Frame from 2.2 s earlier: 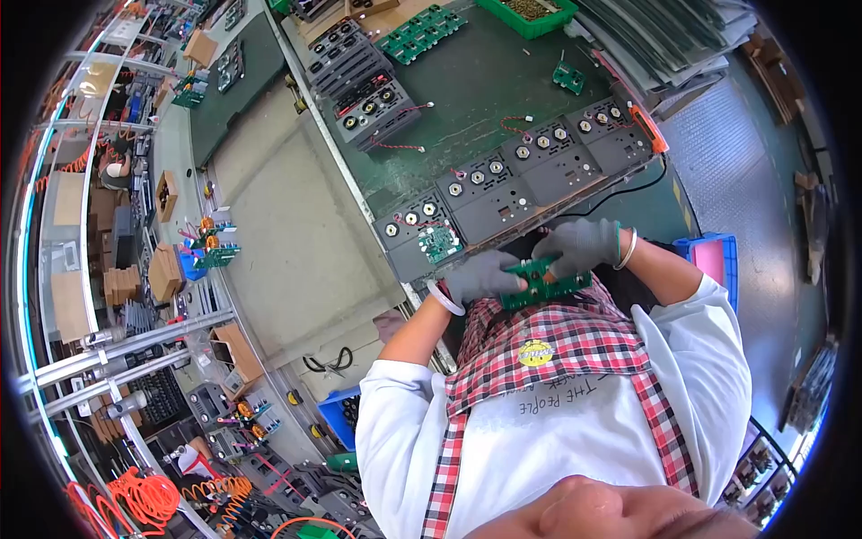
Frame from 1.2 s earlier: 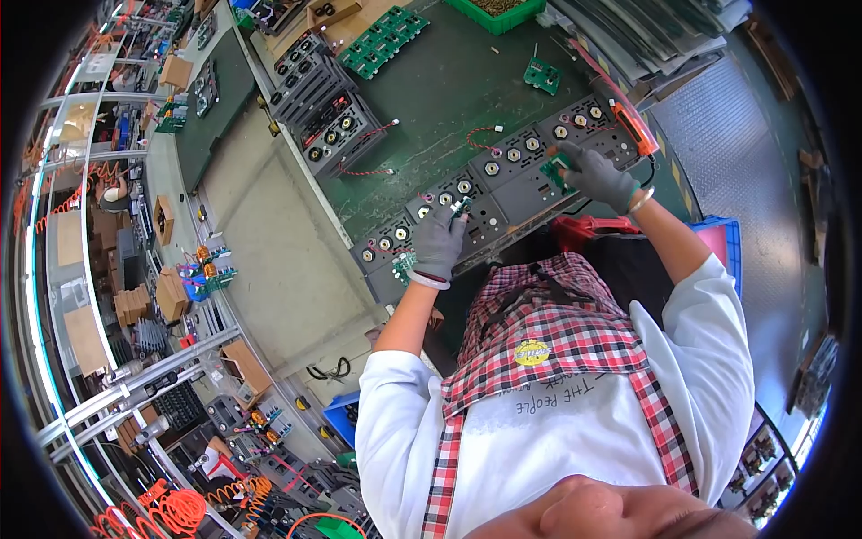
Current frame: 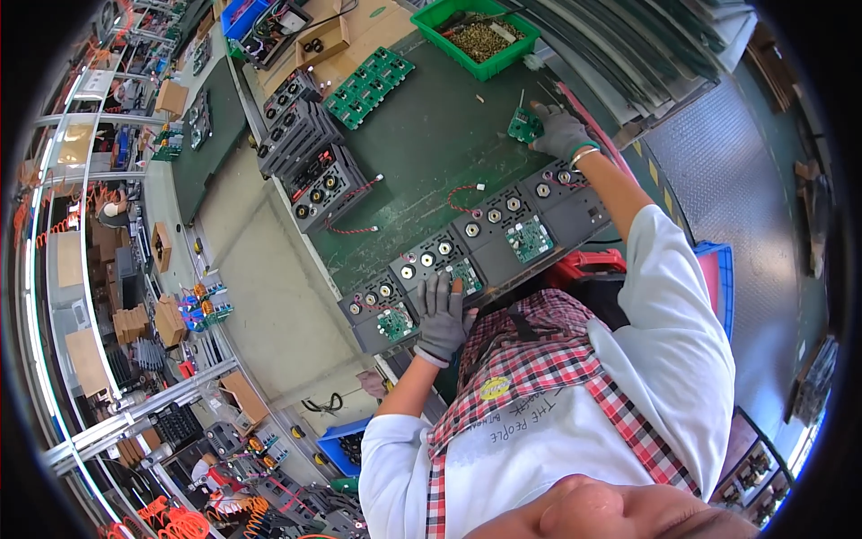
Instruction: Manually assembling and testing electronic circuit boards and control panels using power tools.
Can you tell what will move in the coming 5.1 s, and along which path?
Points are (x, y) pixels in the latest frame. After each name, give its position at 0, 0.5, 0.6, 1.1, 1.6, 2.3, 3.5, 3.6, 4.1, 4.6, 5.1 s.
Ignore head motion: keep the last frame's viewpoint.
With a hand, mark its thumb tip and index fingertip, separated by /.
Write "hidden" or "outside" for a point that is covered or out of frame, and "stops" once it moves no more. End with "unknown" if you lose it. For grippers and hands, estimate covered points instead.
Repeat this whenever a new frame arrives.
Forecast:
orange and black electric screwdriver: (616, 178) (616, 178) (616, 178) (616, 178) (616, 178) (616, 178) (627, 178) (636, 176) (743, 208) (734, 405) (758, 344)
small green circuit board: (525, 127) (544, 214) (558, 228) (584, 203) (590, 202) (598, 199) stops
left hand: (472, 305)/(457, 282) (541, 194)/(528, 179) (564, 213)/(556, 206) (581, 217)/(581, 199) (592, 227)/(589, 195) (473, 54)/(468, 47) (465, 50)/(469, 49) (473, 55)/(476, 51) (527, 165)/(533, 161) (579, 269)/(589, 275) (600, 251)/(606, 267)
right hand: (536, 140)/(535, 104) (558, 220)/(537, 182) (571, 232)/(554, 194) (627, 181)/(613, 166) (611, 177)/(593, 164) (610, 185)/(591, 173) (625, 170)/(615, 164) (638, 175)/(631, 163) (726, 205)/(724, 172) (714, 425)/(780, 347) (737, 371)/(793, 278)

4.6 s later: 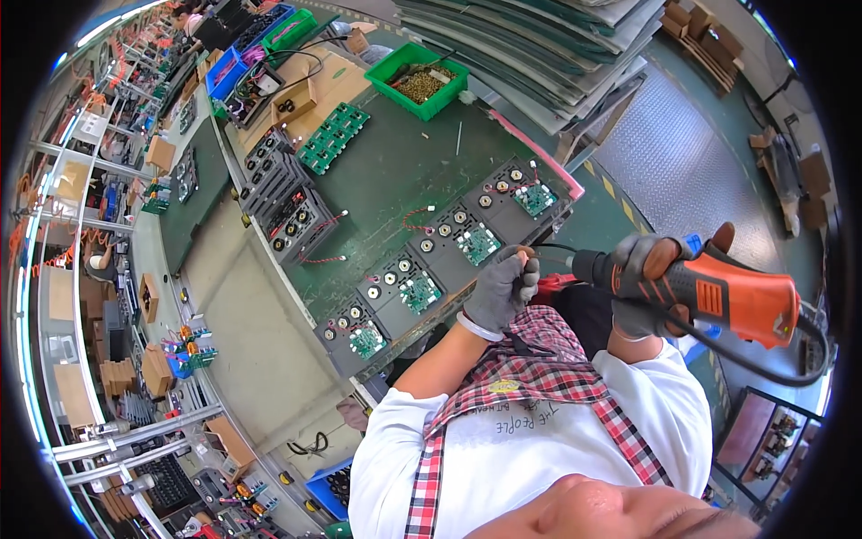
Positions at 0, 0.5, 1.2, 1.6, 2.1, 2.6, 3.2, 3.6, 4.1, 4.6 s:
orange and black electric screwdriver: (694, 287) (695, 216) (635, 130) (615, 162) (601, 149) (606, 150) (609, 111) (584, 109) (588, 110) (580, 107)
left hand: (518, 249)/(529, 253) (537, 234)/(547, 246) (536, 213)/(527, 199) (537, 220)/(526, 206) (535, 209)/(527, 210) (536, 208)/(528, 210) (506, 223)/(510, 219) (507, 220)/(511, 217) (507, 219)/(517, 219) (509, 211)/(520, 217)
right hand: (682, 316)/(718, 216) (684, 261)/(710, 164) (615, 157)/(621, 120) (593, 157)/(580, 159) (576, 167)/(570, 143) (578, 173)/(572, 143) (603, 147)/(596, 94) (585, 145)/(573, 92) (598, 152)/(580, 94) (595, 147)/(572, 94)

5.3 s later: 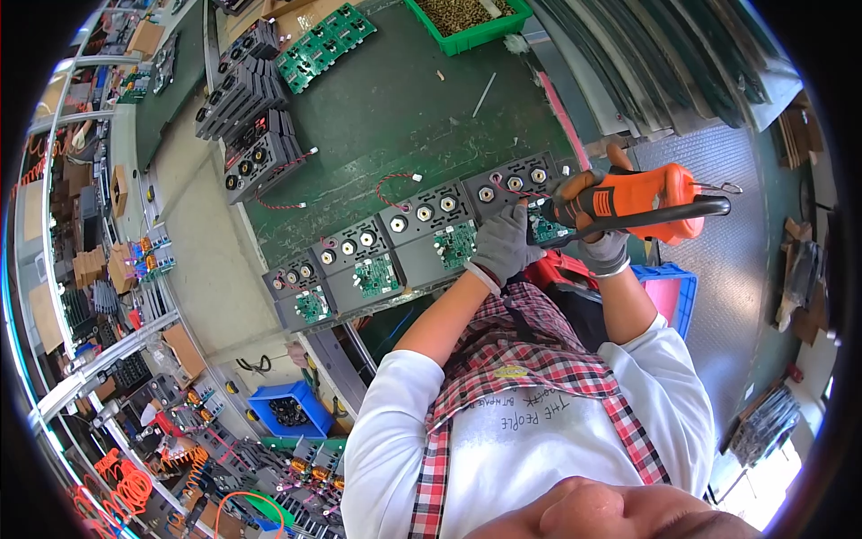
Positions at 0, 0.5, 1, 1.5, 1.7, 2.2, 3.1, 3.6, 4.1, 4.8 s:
orange and black electric screwdriver: (630, 202) (610, 200) (673, 237) (627, 317) (621, 328) (615, 350) (579, 251) (570, 250) (550, 250) (575, 274)
left hand: (541, 254)/(517, 199) (538, 250)/(517, 197) (500, 247)/(506, 240) (469, 265)/(477, 263) (466, 271)/(475, 267) (470, 269)/(479, 277) (475, 258)/(458, 218) (467, 261)/(459, 218) (468, 261)/(460, 219) (423, 237)/(420, 224)
right hand: (579, 215)/(607, 142) (527, 216)/(548, 161) (620, 253)/(656, 150) (580, 350)/(634, 201) (573, 356)/(627, 213) (574, 381)/(638, 242) (509, 259)/(548, 191) (511, 261)/(527, 196) (495, 240)/(502, 197) (525, 294)/(562, 171)

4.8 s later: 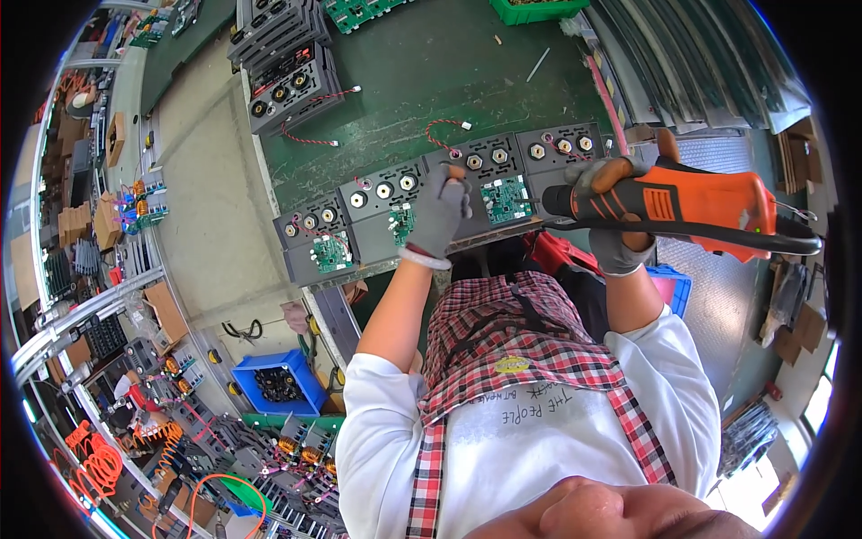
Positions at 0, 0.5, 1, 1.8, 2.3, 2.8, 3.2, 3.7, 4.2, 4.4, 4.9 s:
orange and black electric screwdriver: (667, 203) (650, 199) (631, 190) (565, 171) (618, 184) (636, 214) (547, 179) (503, 208) (493, 234) (552, 240) (641, 231)
left hand: (472, 186)/(468, 174) (476, 211)/(485, 209) (476, 210)/(486, 214) (476, 212)/(482, 210) (475, 212)/(481, 209) (476, 215)/(489, 220) (427, 232)/(409, 199) (431, 242)/(408, 210) (432, 239)/(410, 206) (432, 237)/(412, 199) (513, 219)/(507, 182)
right hand: (629, 216)/(650, 120) (616, 218)/(631, 108) (601, 215)/(609, 104) (507, 175)/(512, 154) (561, 199)/(589, 107) (597, 237)/(626, 121) (495, 215)/(514, 118) (432, 224)/(449, 194) (436, 221)/(428, 202) (499, 224)/(507, 184) (590, 217)/(640, 166)

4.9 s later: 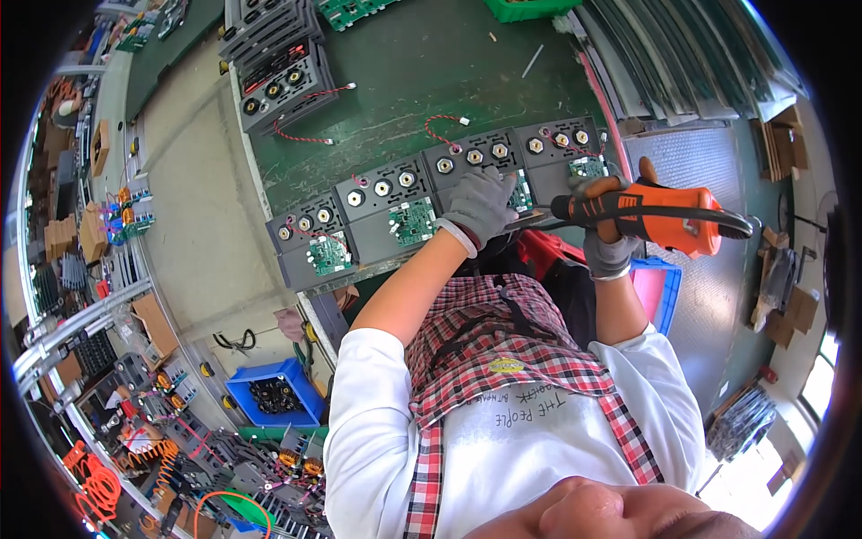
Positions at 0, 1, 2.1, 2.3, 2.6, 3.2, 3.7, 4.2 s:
orange and black electric screwdriver: (646, 216) (653, 195) (468, 325) (475, 290) (461, 190) (459, 182) (436, 204) (386, 234)
left hand: (512, 214)/(505, 177) (496, 200)/(490, 179) (399, 256)/(408, 263) (392, 253)/(404, 262) (408, 236)/(393, 216) (428, 256)/(400, 212) (440, 250)/(415, 210) (361, 265)/(371, 265)
right hand: (598, 204)/(640, 155) (601, 198)/(609, 133) (439, 355)/(491, 207) (447, 330)/(488, 166) (416, 223)/(454, 103) (406, 181)/(410, 152) (370, 217)/(375, 181) (355, 283)/(376, 122)

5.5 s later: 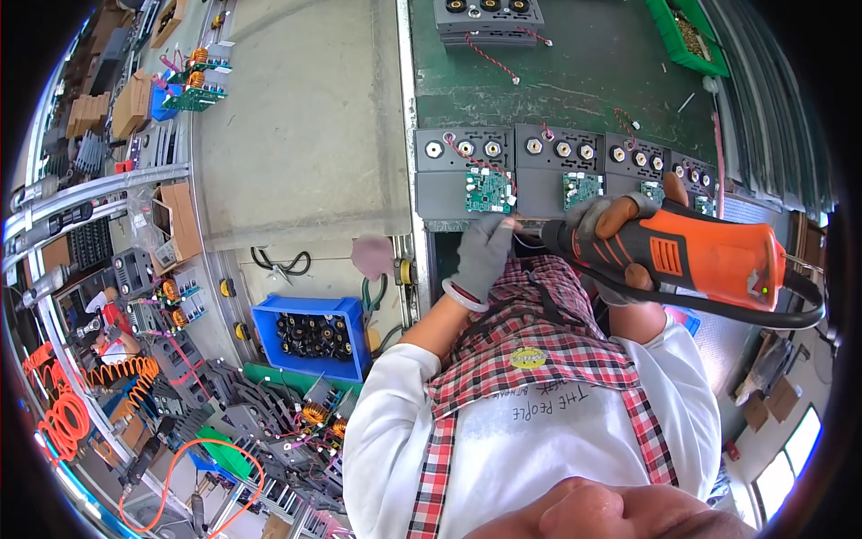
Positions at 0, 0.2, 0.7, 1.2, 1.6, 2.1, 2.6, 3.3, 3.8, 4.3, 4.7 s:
orange and black electric screwdriver: (668, 251) (646, 212) (612, 201) (588, 211) (633, 184) (614, 173) (600, 161) (557, 138) (531, 160) (464, 122) (817, 300)
left hand: (509, 219)/(511, 220) (489, 196)/(467, 167) (493, 214)/(468, 167) (496, 215)/(472, 172) (437, 187)/(442, 182) (454, 195)/(464, 197) (452, 189)/(465, 197) (488, 227)/(467, 173) (486, 230)/(465, 180) (478, 222)/(473, 170) (491, 140)/(503, 128)
right hand: (638, 282)/(670, 154) (601, 225)/(635, 134) (546, 215)/(581, 136) (538, 206)/(538, 162) (594, 212)/(619, 95) (575, 206)/(603, 70) (559, 197)/(586, 65) (490, 156)/(522, 82) (465, 171)/(467, 147) (454, 167)/(465, 113) unknown

